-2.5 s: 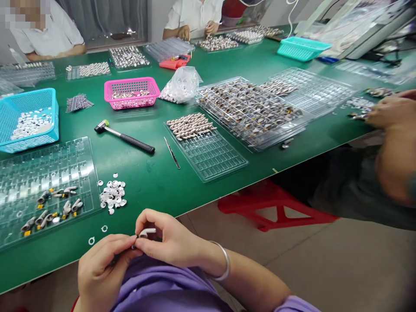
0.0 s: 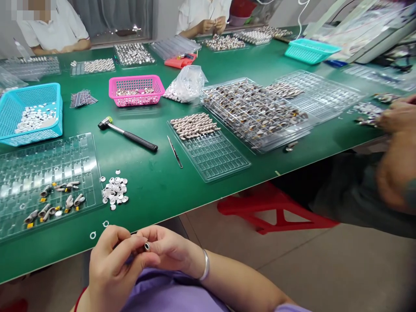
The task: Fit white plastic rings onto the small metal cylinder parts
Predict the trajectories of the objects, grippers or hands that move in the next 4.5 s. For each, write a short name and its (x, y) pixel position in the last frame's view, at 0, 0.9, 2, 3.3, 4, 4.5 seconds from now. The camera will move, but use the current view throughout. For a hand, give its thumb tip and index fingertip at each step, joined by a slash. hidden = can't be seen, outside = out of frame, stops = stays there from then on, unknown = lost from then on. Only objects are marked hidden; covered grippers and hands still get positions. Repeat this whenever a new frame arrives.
left hand: (152, 249)/(145, 240) (135, 250)/(142, 248) (135, 249)/(143, 247) (131, 247)/(138, 245) (129, 244)/(134, 245) (135, 245)/(139, 258)
right hand: (150, 251)/(140, 248) (150, 241)/(146, 236) (148, 246)/(143, 234) (145, 246)/(141, 234) (143, 245)/(138, 235) (135, 252)/(128, 240)

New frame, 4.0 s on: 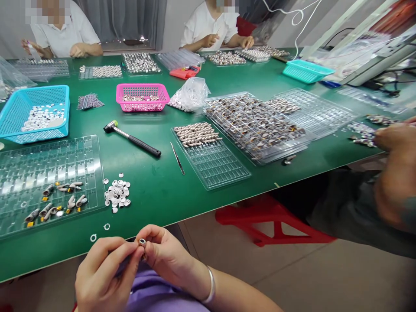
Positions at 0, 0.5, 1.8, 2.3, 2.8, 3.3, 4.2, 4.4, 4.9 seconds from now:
left hand: (132, 248)/(137, 248) (138, 249)/(141, 262) (128, 246)/(135, 235) (133, 248)/(127, 241) (132, 250)/(132, 248) (131, 250)/(130, 252) (138, 239)/(139, 243) (141, 247)/(143, 249) (132, 254)/(145, 240)
right hand: (147, 248)/(141, 239) (137, 255)/(132, 244) (147, 253)/(139, 242) (146, 250)/(142, 240) (142, 263)/(136, 243) (144, 265)/(141, 247) (136, 269)/(141, 246) (138, 265)/(140, 241) (134, 259)/(140, 240)

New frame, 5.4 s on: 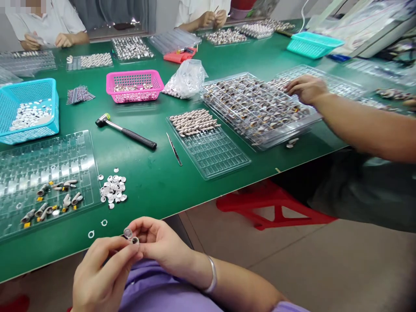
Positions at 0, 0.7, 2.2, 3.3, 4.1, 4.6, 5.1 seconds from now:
small white and metal earbud-like part: (132, 237) (135, 245) (136, 250) (139, 253) (138, 245) (135, 249) (130, 248)
left hand: (129, 251)/(137, 249) (129, 251)/(126, 253) (129, 246)/(127, 260) (136, 256)/(126, 260) (124, 252)/(142, 243) (132, 257)/(134, 251) (130, 255)/(128, 250)
right hand: (129, 256)/(129, 234) (128, 254)/(136, 246) (133, 255)/(134, 245) (129, 264)/(131, 265) (135, 255)/(131, 254) (138, 253)/(134, 251) (136, 245)/(126, 247)

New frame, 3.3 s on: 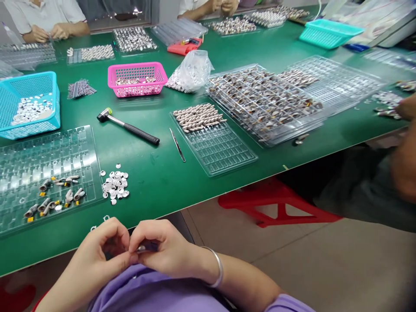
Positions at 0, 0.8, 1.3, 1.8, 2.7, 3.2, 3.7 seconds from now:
small white and metal earbud-like part: (140, 249) (140, 241) (136, 245) (132, 244) (133, 249) (134, 254) (134, 254)
left hand: (138, 251)/(128, 255) (126, 248)/(143, 239) (133, 252)/(135, 247) (131, 250)/(130, 245) (130, 257)/(128, 248) (132, 261)/(132, 252) (132, 262)/(134, 253)
right hand: (131, 259)/(132, 261) (136, 250)/(133, 249) (140, 249)/(135, 246) (138, 241)/(127, 243) (139, 249)/(133, 250) (148, 253)/(133, 255) (149, 252)/(135, 254)

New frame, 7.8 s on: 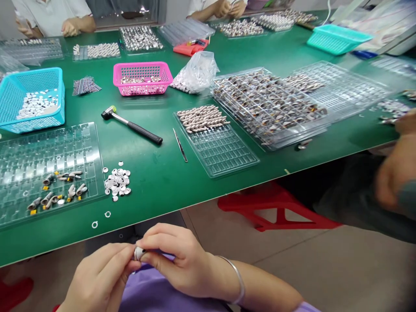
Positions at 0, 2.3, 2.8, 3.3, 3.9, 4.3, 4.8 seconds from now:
small white and metal earbud-like part: (139, 253) (143, 272) (145, 265) (148, 276) (146, 262) (148, 261) (145, 259)
right hand: (144, 257)/(135, 252) (160, 280)/(145, 281) (153, 273)/(152, 269) (155, 291)/(159, 286) (164, 259)/(146, 262) (156, 257)/(148, 260) (159, 258)/(145, 256)

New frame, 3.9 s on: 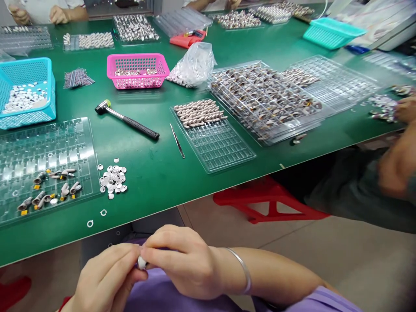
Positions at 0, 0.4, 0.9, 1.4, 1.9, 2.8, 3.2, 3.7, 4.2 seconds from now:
left hand: (139, 268)/(143, 258) (136, 272)/(143, 259) (135, 271)/(139, 258) (133, 273)/(143, 267) (133, 273)/(144, 271) (135, 268)/(141, 261) (136, 269)/(142, 264) (135, 269)/(143, 267) (137, 267)/(143, 269)
right hand: (161, 258)/(142, 263) (153, 257)/(144, 261) (155, 257)/(141, 256) (157, 255)/(143, 267) (153, 256)/(145, 271) (146, 254)/(140, 264) (147, 253)/(139, 263) (149, 256)/(144, 269) (150, 260)/(143, 271)

